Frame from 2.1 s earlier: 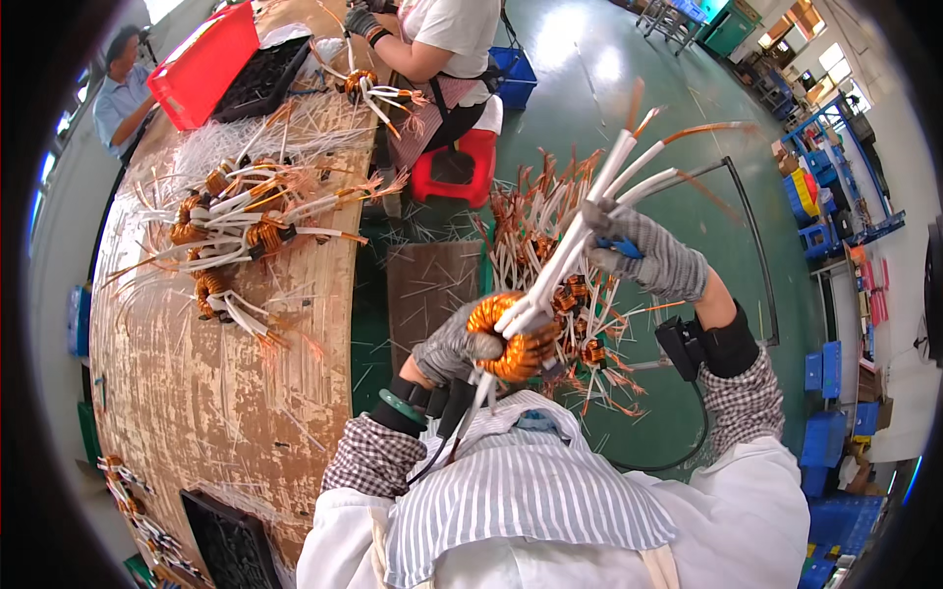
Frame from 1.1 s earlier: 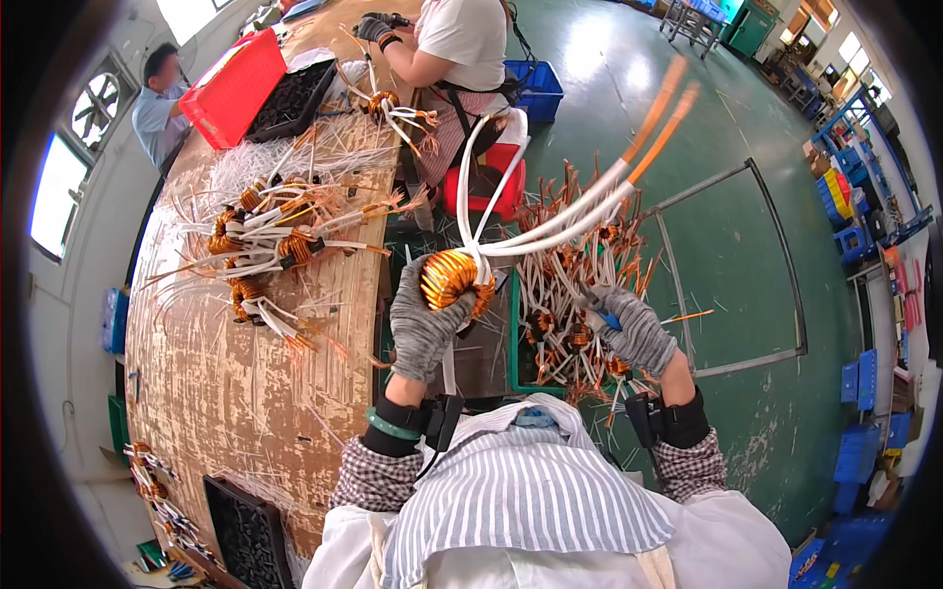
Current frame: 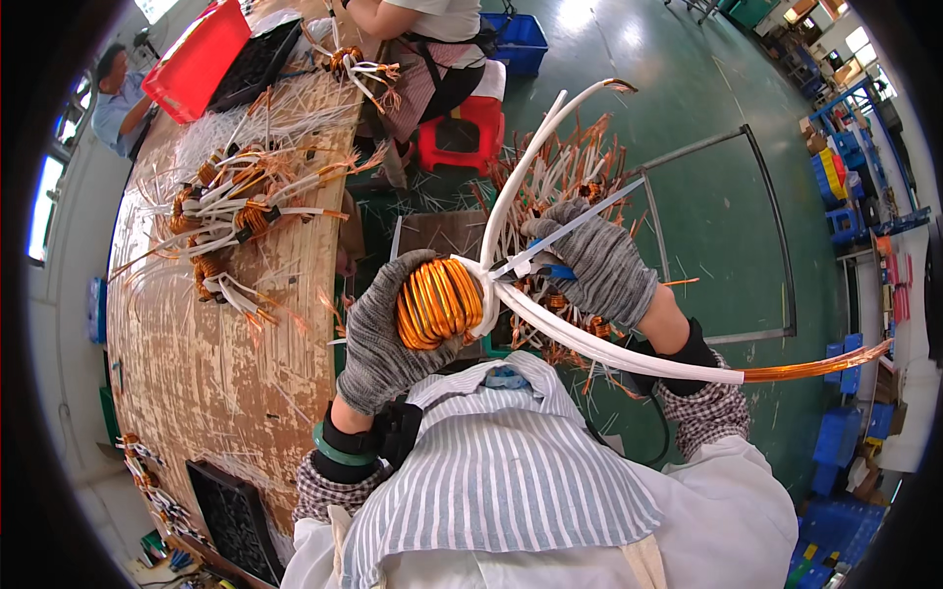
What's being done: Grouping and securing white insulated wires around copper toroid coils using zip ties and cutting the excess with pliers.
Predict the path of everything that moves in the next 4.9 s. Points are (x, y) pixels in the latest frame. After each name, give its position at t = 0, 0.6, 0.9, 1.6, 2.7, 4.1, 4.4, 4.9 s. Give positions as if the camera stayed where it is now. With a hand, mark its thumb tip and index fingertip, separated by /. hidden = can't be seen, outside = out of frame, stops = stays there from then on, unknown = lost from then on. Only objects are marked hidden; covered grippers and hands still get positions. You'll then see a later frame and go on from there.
blue-handled cutting pliers: (542, 267) (537, 270) (570, 270) (582, 284) (559, 191) (656, 288) (655, 221) (697, 264)
copper toroid coil with white leads: (442, 303) (446, 296) (409, 238) (303, 224) (390, 184) (417, 137) (478, 155) (479, 157)
left hand: (468, 337)/(433, 256) (471, 334)/(441, 253) (418, 251)/(408, 200) (275, 236)/(308, 211) (363, 159)/(398, 161) (393, 133)/(434, 118) (480, 179)/(475, 130) (482, 162)/(485, 146)
right hand: (554, 273)/(532, 233) (539, 275)/(538, 250) (560, 268)/(559, 270) (563, 274)/(556, 269) (599, 182)/(588, 123) (656, 281)/(666, 245) (647, 204)/(623, 193) (697, 244)/(654, 240)

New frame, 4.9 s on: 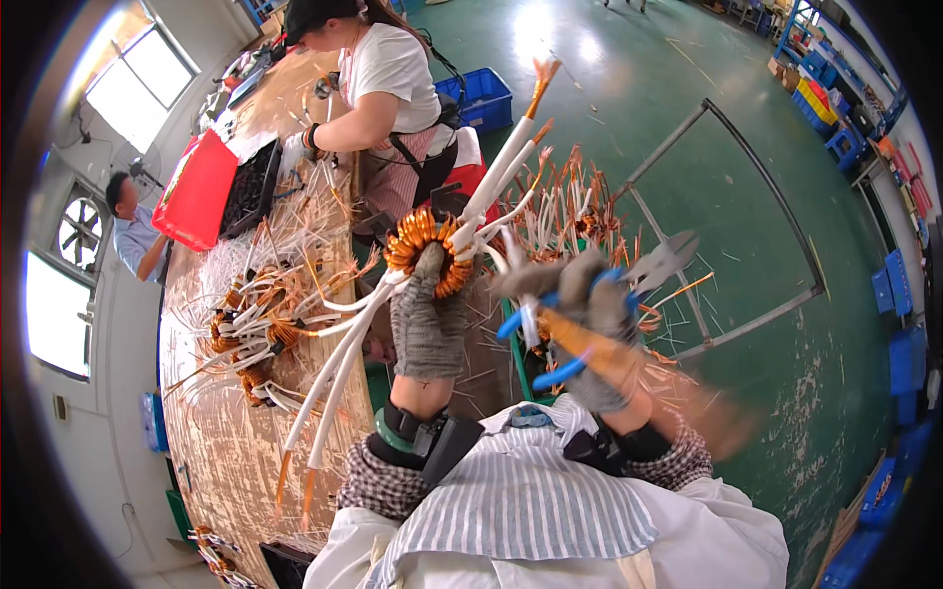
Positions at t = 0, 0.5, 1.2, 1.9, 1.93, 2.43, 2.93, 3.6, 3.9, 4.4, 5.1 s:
blue-handled cutting pliers: (611, 297) (546, 294) (515, 278) (501, 382) (501, 382) (485, 319) (409, 389) (338, 369) (328, 347) (500, 341) (573, 411)
copper toroid coil with white leads: (429, 253) (429, 258) (423, 267) (421, 241) (417, 241) (399, 317) (316, 387) (266, 344) (257, 333) (230, 277) hidden
left hand: (430, 259)/(435, 240) (419, 264)/(432, 240) (402, 289)/(421, 256) (425, 244)/(421, 221) (426, 243)/(418, 220) (409, 324)/(388, 303) (272, 395)/(298, 360) (237, 330)/(246, 319) (224, 315)/(238, 321) (195, 290)/(201, 295) (330, 290)/(327, 276)
right hand: (604, 279)/(563, 290) (530, 290)/(535, 281) (506, 286)/(516, 257) (498, 380)/(486, 361) (491, 383)/(479, 364) (478, 311)/(467, 294) (409, 382)/(388, 361) (327, 364)/(328, 350) (317, 341)/(314, 329) (499, 323)/(501, 326) (573, 391)/(565, 403)

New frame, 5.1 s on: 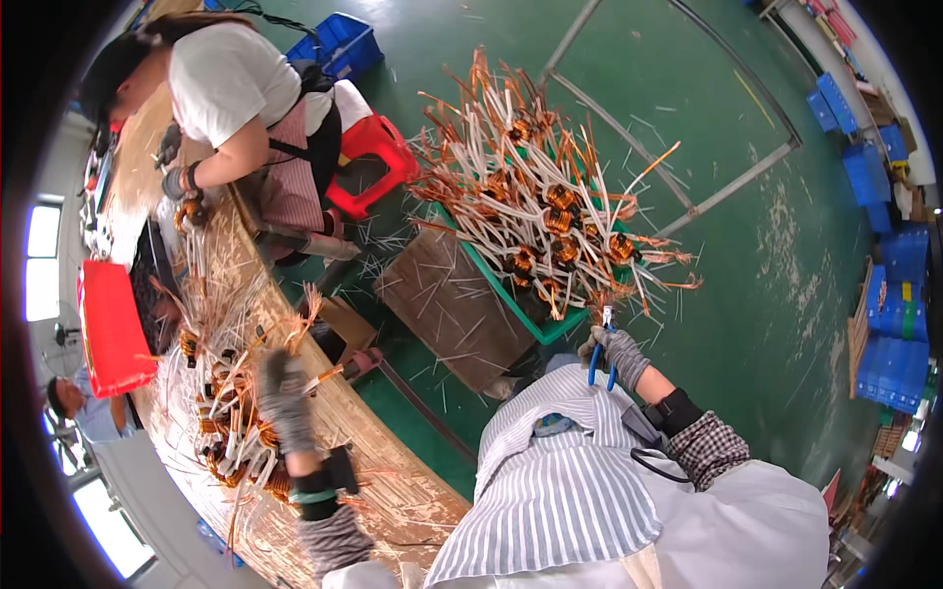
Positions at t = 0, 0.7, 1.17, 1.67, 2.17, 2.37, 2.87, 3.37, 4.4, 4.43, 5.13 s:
blue-handled cutting pliers: (604, 348) (671, 399) (675, 394) (686, 304) (547, 195) (449, 365) (521, 159) (527, 261) (526, 294) (526, 292) (643, 156)
copper toroid coil with white leads: (564, 250) (559, 226) (551, 229) (501, 247) (475, 383) (511, 406) (473, 400) (484, 414) (509, 415) (508, 411) (317, 438)
left hand: (292, 366)/(279, 350) (564, 224)/(560, 251) (557, 225)/(559, 247) (517, 268)/(481, 254) (460, 365)/(427, 346) (522, 364)/(487, 340) (509, 373)/(442, 356) (510, 379)/(430, 366) (484, 390)/(454, 360) (484, 388)/(454, 357) (287, 439)/(283, 374)
right hand: (596, 327)/(592, 343) (672, 392)/(662, 398) (673, 388)/(662, 390) (677, 308)/(669, 303) (532, 222)/(502, 214) (442, 403)/(401, 384) (499, 134)/(490, 155) (546, 250)/(519, 215) (557, 280)/(533, 259) (555, 283)/(534, 258) (626, 174)/(617, 163)

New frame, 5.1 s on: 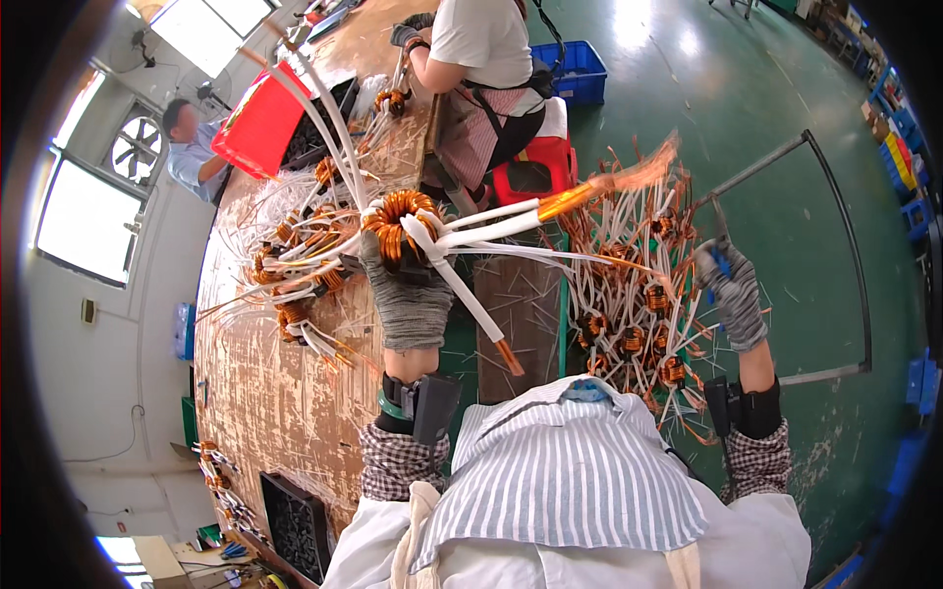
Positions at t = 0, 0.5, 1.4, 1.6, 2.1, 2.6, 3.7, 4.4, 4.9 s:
blue-handled cutting pliers: (719, 262) (596, 228) (570, 236) (577, 237) (609, 237) (584, 249) (619, 241) (597, 252) (676, 346)
copper toroid coil with white leads: (404, 227) (441, 236) (470, 251) (476, 250) (484, 252) (501, 252) (515, 260) (512, 245) (231, 265)
left hand: (370, 233)/(400, 207) (379, 241)/(448, 212) (427, 241)/(469, 223) (431, 239)/(480, 226) (441, 235)/(492, 222) (453, 236)/(503, 228) (471, 239)/(521, 234) (464, 235)/(511, 224) (256, 272)/(264, 250)
right hand: (699, 265)/(698, 258) (596, 232)/(607, 201) (582, 225)/(571, 191) (586, 228)/(576, 196) (603, 240)/(611, 215) (594, 240)/(589, 206) (619, 239)/(612, 204) (597, 247)/(598, 225) (667, 330)/(670, 322)

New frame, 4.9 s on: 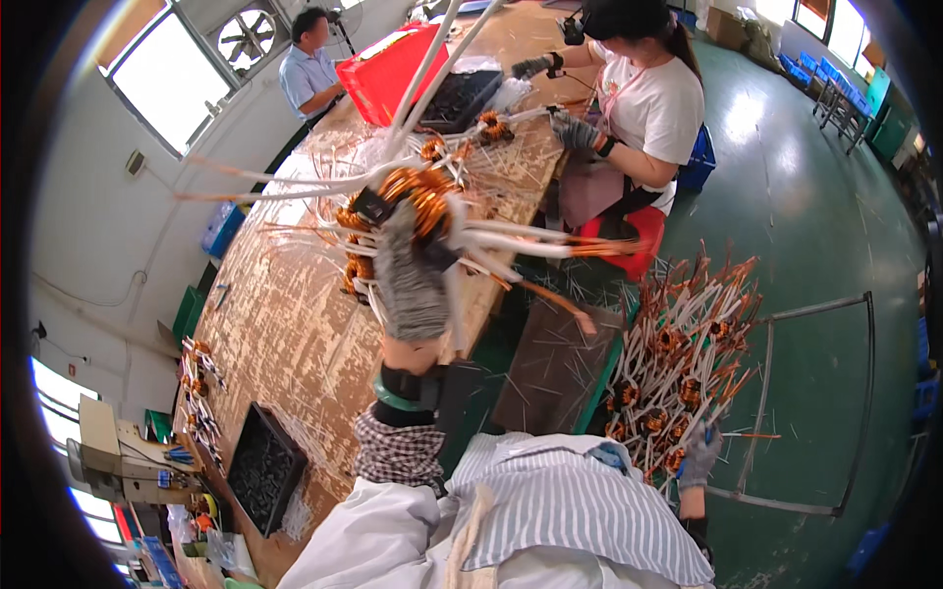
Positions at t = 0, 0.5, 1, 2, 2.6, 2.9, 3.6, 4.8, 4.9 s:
blue-handled cutting pliers: (704, 442) (655, 496) (628, 543) (610, 538) (617, 527) (662, 473) (697, 432) (786, 481) (776, 476)
copper toroid coil with white leads: (414, 205) (331, 184) (407, 183) stops
copper toroid coil with white leads: (679, 461) (679, 461) (679, 461) (679, 461) (679, 461) (679, 461) (683, 459) (622, 414) (618, 412)
left hand: (410, 221)/(421, 202) (330, 170)/(344, 174) (366, 195)/(355, 185) (374, 190)/(375, 190) (372, 251)/(380, 250) (474, 347)/(480, 336) (529, 437)/(525, 424) (613, 453)/(635, 395) (612, 451)/(631, 394)
right hand: (704, 425)/(707, 420) (673, 470)/(672, 473) (650, 519)/(643, 527) (607, 525)/(613, 533) (628, 510)/(619, 514) (668, 458)/(660, 468) (697, 426)/(698, 429) (782, 464)/(775, 461) (771, 461)/(763, 455)

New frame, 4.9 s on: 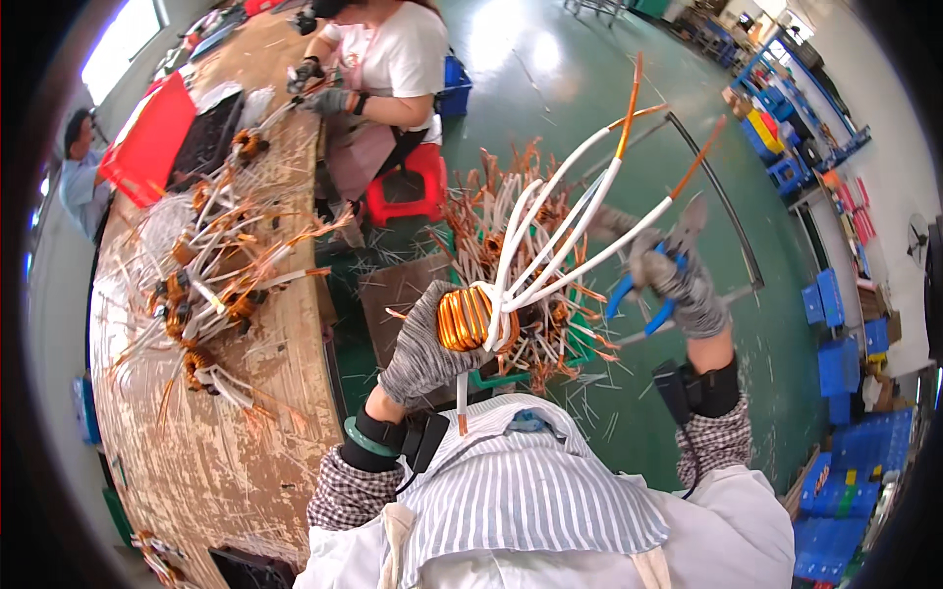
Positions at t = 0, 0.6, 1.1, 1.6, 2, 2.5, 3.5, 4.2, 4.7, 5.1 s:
blue-handled cutting pliers: (666, 262) (544, 312) (506, 263) (516, 265) (532, 272) (581, 259) (546, 215) (550, 251) (552, 250) (614, 215)
copper toroid coil with white leads: (471, 320) (371, 311) (424, 321) (450, 311) (463, 309) (390, 216) (435, 254) (471, 264) (476, 271) (449, 267)
left hand: (495, 357)/(471, 297) (406, 328)/(361, 299) (457, 356)/(406, 289) (483, 349)/(439, 275) (494, 346)/(461, 276) (389, 242)/(367, 203) (395, 245)/(423, 235) (437, 251)/(467, 251) (445, 256)/(472, 257) (416, 255)/(438, 255)
right hand: (649, 253)/(638, 257) (531, 307)/(529, 301) (505, 263)/(494, 236) (521, 260)/(509, 239) (525, 266)/(518, 248) (559, 260)/(561, 251) (559, 195)/(550, 172) (560, 239)/(550, 209) (568, 246)/(553, 221) (595, 218)/(598, 202)

